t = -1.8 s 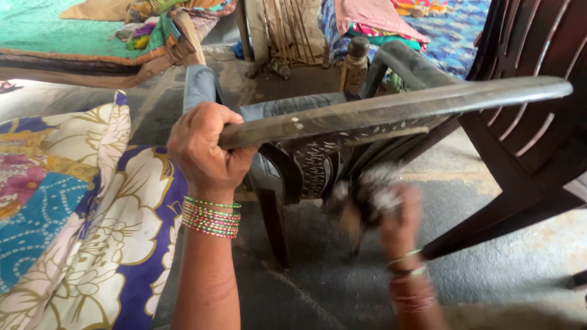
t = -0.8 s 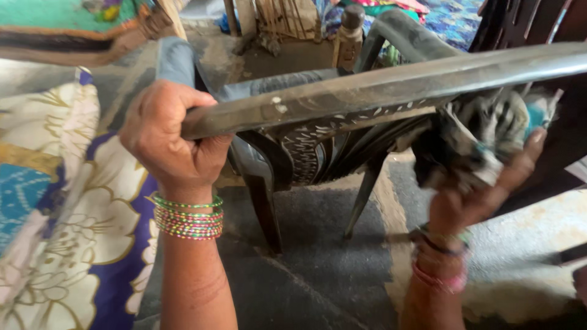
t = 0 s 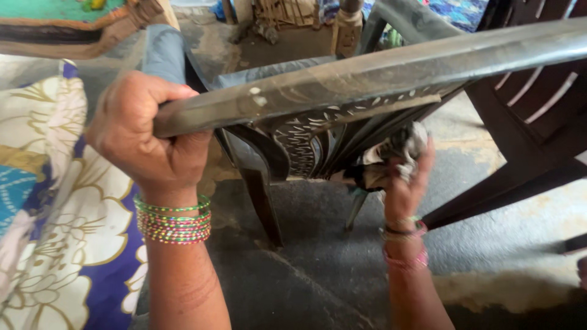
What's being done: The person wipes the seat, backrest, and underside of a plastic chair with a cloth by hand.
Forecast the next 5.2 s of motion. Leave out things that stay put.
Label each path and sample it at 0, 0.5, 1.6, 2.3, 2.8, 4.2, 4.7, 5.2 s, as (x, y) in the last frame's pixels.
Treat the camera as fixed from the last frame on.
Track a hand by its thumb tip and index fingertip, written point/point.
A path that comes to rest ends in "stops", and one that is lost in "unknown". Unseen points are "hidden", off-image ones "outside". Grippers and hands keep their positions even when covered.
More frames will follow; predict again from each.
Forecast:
dark grey plastic chair with patterned backrest: (321, 124) (327, 120) (305, 126) (305, 108) (296, 125) (302, 97) (317, 111) (307, 108)
grey and teal patterned cloth: (390, 158) (342, 230) (373, 151) (316, 173) (300, 189) (452, 167) (455, 93) (335, 174)
left hand: (218, 114)/(185, 104) (208, 107)/(182, 103) (203, 115)/(177, 109) (189, 109)/(156, 96) (177, 107)/(141, 93) (222, 89)/(176, 75) (242, 104)/(205, 73) (257, 94)/(205, 69)
right hand: (391, 167)/(410, 144) (353, 209)/(360, 191) (348, 151)/(348, 139) (361, 183)/(350, 163) (307, 207)/(300, 199) (499, 154)/(494, 144) (469, 122)/(483, 112) (331, 188)/(327, 176)

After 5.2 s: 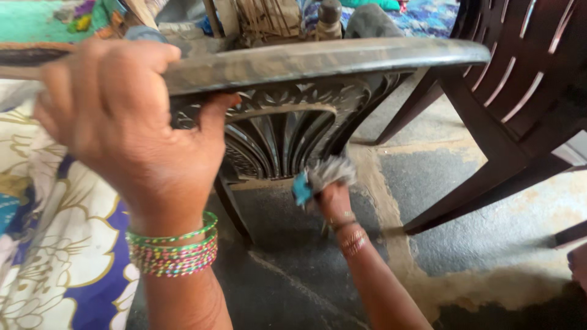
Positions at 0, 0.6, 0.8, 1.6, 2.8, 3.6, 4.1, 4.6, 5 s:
dark grey plastic chair with patterned backrest: (275, 119) (230, 129) (251, 130) (204, 95) (197, 116) (201, 122) (251, 149) stops
grey and teal patterned cloth: (323, 179) (319, 137) (327, 145) (291, 150) (306, 139) (346, 154) (300, 201) (320, 185) (308, 240)
left hand: (226, 109)/(168, 89) (216, 114)/(161, 82) (245, 113)/(162, 83) (239, 112)/(168, 79) (235, 144)/(169, 80) (251, 130)/(178, 74) (242, 117)/(175, 76) (240, 112)/(173, 77) (239, 113)/(169, 72)
right hand: (320, 193)/(315, 182) (346, 104)/(362, 104) (335, 128)/(343, 118) (296, 138)/(302, 99) (244, 137)/(256, 133) (329, 190)/(335, 183) (314, 227)/(307, 218) (332, 189)/(332, 175) (322, 224)/(314, 215)

